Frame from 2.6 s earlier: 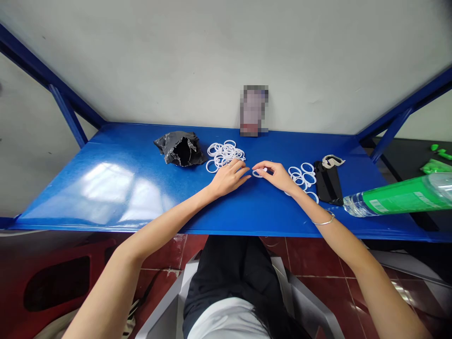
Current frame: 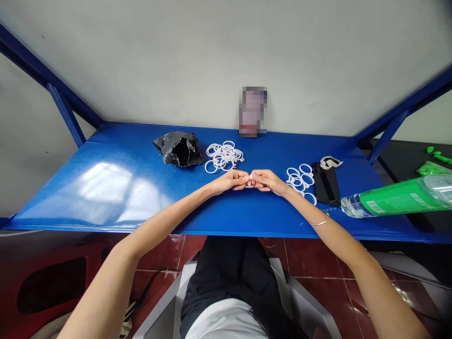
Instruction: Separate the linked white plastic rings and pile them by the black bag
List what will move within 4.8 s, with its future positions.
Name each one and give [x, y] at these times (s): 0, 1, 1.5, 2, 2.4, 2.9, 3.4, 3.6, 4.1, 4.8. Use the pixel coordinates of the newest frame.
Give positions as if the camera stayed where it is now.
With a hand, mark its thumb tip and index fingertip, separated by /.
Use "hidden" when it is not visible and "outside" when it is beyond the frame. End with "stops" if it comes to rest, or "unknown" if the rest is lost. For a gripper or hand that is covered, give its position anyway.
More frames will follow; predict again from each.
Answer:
white plastic ring: [251, 179] [251, 179] [251, 179] [250, 175] [243, 160] [238, 155] stops
white plastic ring: [305, 169] [305, 169] [305, 169] [305, 169] [305, 169] hidden hidden hidden [275, 156] [252, 172]
left hand: [253, 176]/[249, 188] [253, 177]/[245, 186] [251, 177]/[243, 184] [251, 175]/[250, 182] [242, 168]/[246, 168] [230, 157]/[231, 159] [230, 156]/[229, 157] [231, 156]/[229, 156] [235, 158]/[234, 156] [251, 172]/[252, 173]
right hand: [251, 176]/[251, 184] [253, 178]/[255, 183] [256, 177]/[257, 182] [254, 171]/[253, 178] [261, 164]/[256, 160] [300, 157]/[303, 163] [299, 162]/[298, 162] [299, 164]/[296, 159] [275, 161]/[272, 152] [259, 177]/[255, 163]

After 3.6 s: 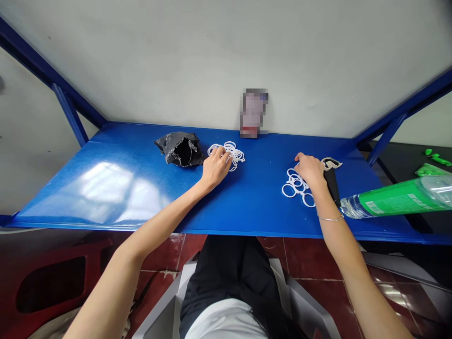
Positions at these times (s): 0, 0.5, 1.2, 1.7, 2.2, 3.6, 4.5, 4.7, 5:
white plastic ring: hidden [276, 156] [253, 172] [253, 172] [252, 174] stops
left hand: [232, 157]/[230, 156] [236, 159]/[235, 157] [252, 172]/[252, 173] [251, 171]/[250, 172] [254, 174]/[250, 177] [255, 174]/[245, 186] [255, 173]/[237, 183] [253, 169]/[236, 181] [254, 168]/[240, 181]
right hand: [299, 165]/[296, 160] [275, 162]/[272, 153] [260, 177]/[256, 163] [258, 181]/[254, 165] [253, 174]/[252, 173] [252, 171]/[257, 183] [252, 173]/[257, 183] [254, 169]/[261, 181] [254, 169]/[259, 179]

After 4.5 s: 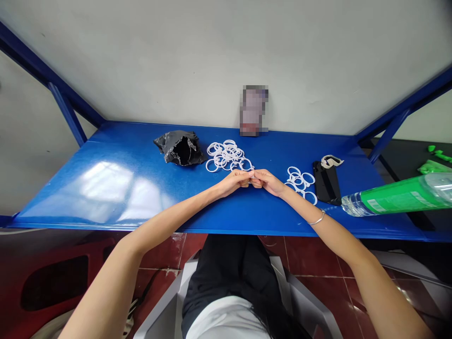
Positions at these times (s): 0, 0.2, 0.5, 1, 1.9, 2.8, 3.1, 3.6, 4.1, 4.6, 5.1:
white plastic ring: [251, 175] [253, 175] [251, 174] [251, 165] [255, 161] [245, 173] [239, 170] hidden hidden hidden hidden
white plastic ring: [294, 171] [294, 171] [294, 171] [294, 171] [294, 171] [294, 171] [294, 171] [292, 170] [296, 157] [261, 167] [254, 172]
left hand: [254, 171]/[237, 182] [252, 168]/[236, 180] [253, 167]/[240, 180] [249, 166]/[250, 174] [239, 164]/[245, 154] [244, 173]/[250, 163] [238, 169]/[242, 162] [244, 176]/[250, 168] [240, 170]/[238, 170] [251, 177]/[250, 168] [254, 174]/[252, 178]
right hand: [252, 172]/[257, 181] [254, 168]/[261, 180] [254, 168]/[259, 178] [256, 168]/[253, 162] [263, 163]/[262, 164] [257, 168]/[252, 166] [290, 160]/[284, 159] [296, 166]/[290, 166] [303, 154]/[297, 152] [261, 165]/[262, 167] [251, 174]/[252, 174]

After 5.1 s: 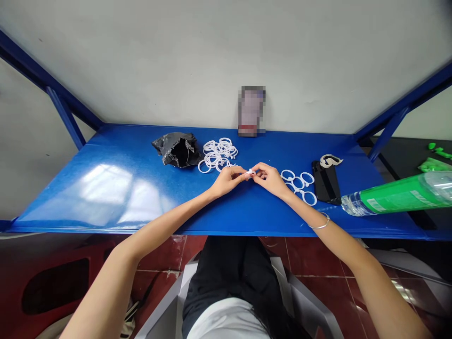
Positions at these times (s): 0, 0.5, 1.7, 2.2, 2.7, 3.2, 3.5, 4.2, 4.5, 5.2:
white plastic ring: [251, 173] [248, 175] [248, 174] [249, 173] [249, 172] [249, 169] [249, 168] [238, 167] stops
left hand: [252, 175]/[251, 179] [252, 172]/[246, 177] [251, 168]/[237, 176] [249, 166]/[235, 176] [249, 167]/[240, 178] [248, 167]/[248, 174] [247, 171]/[250, 172] [229, 159]/[228, 163] [229, 159]/[228, 163] [233, 160]/[232, 163]
right hand: [250, 175]/[251, 175] [250, 172]/[251, 175] [249, 168]/[257, 176] [251, 168]/[259, 176] [251, 166]/[257, 175] [253, 166]/[251, 171] [254, 167]/[249, 166] [277, 158]/[275, 160] [279, 166]/[285, 170] [279, 177]/[289, 179]

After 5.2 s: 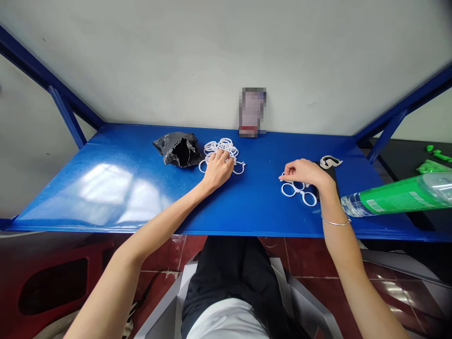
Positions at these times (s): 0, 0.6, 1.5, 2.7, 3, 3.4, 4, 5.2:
white plastic ring: [287, 177] [284, 179] [270, 173] [251, 176] stops
left hand: [233, 161]/[232, 163] [242, 174]/[238, 175] [240, 168]/[235, 171] [255, 176]/[248, 180] [254, 175]/[247, 183] [254, 175]/[245, 181] stops
right hand: [279, 178]/[289, 180] [277, 181]/[285, 183] [265, 174]/[268, 177] [250, 174]/[251, 178] [252, 174]/[257, 180] stops

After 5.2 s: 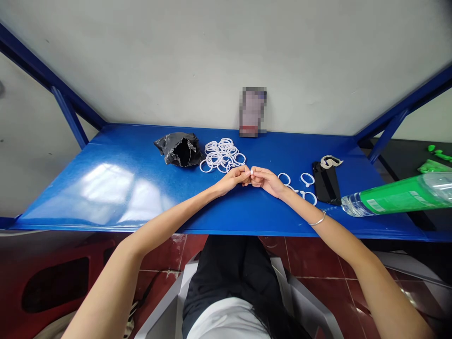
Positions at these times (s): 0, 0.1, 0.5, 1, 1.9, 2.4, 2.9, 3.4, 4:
white plastic ring: [251, 175] [251, 174] [250, 174] [251, 173] [252, 174] [248, 174] [250, 178] [251, 175] [248, 166]
left hand: [253, 172]/[248, 179] [252, 171]/[247, 177] [251, 168]/[247, 176] [252, 169]/[247, 176] [253, 172]/[249, 176] [248, 176]/[246, 177] [253, 180]/[244, 181] [258, 176]/[243, 180] [245, 168]/[246, 170]
right hand: [251, 173]/[255, 178] [251, 171]/[254, 176] [251, 172]/[252, 175] [252, 170]/[253, 175] [253, 171]/[253, 176] [249, 176]/[250, 177] [246, 182]/[254, 181] [248, 183]/[257, 179] [260, 167]/[257, 161]

